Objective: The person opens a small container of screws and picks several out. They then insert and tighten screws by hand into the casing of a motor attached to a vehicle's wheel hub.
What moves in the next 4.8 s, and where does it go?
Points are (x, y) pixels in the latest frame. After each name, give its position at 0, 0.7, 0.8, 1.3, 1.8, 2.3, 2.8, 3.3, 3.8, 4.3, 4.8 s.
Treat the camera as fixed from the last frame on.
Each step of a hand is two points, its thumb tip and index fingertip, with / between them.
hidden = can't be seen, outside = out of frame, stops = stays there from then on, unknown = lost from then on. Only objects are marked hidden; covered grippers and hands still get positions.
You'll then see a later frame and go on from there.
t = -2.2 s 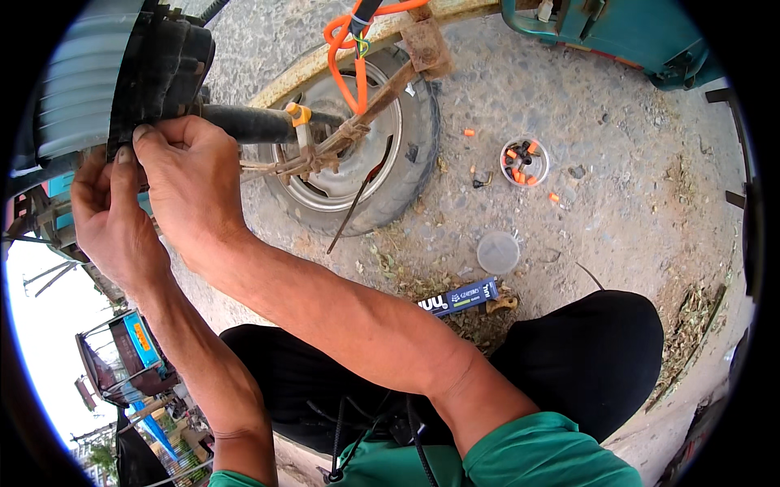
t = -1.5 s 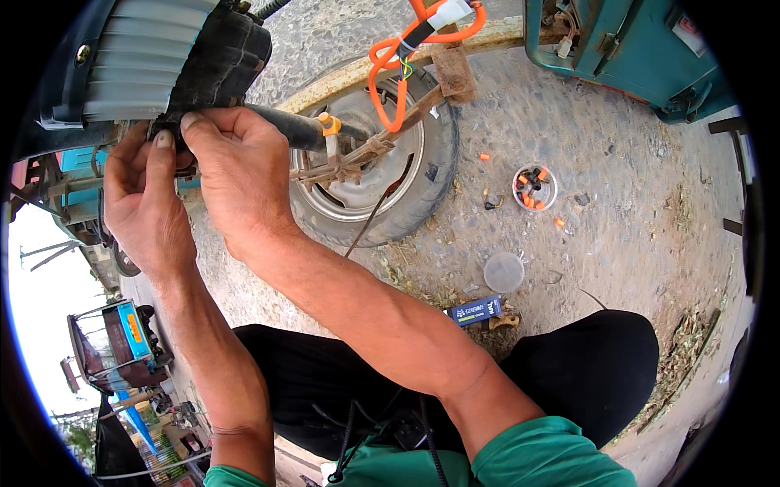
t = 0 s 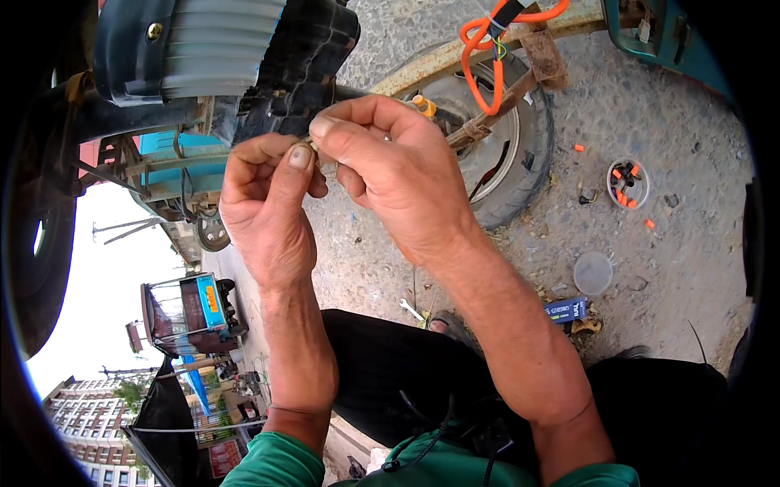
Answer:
small metal bolt: (310, 142) (327, 65) (325, 61) (282, 68) (281, 70) (280, 72) (279, 75) (275, 77) (283, 73) stops
left hand: (300, 151)/(291, 143) (67, 194)/(60, 157) (53, 173)/(45, 142) unknown
right hand: (326, 127)/(322, 132) (349, 61)/(330, 81) (348, 56)/(327, 79) (305, 61)/(287, 92) (301, 63)/(285, 89) (291, 71)/(277, 99) (298, 66)/(278, 105) (296, 63)/(275, 103) (297, 64)/(286, 96) (300, 57)/(287, 98) (305, 54)/(288, 94)

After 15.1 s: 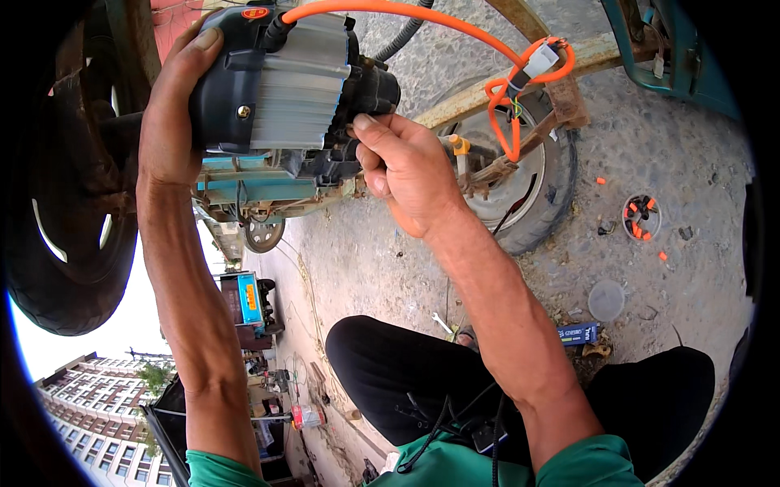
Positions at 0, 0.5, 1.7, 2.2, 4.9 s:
left hand: (209, 39)/(236, 26) (206, 40)/(230, 27) (193, 48)/(231, 39) (185, 53)/(214, 39) (228, 35)/outside
right hand: (358, 120)/(356, 138) (362, 121)/(358, 139) (369, 124)/(352, 148) (461, 111)/(461, 108) (580, 115)/(574, 128)

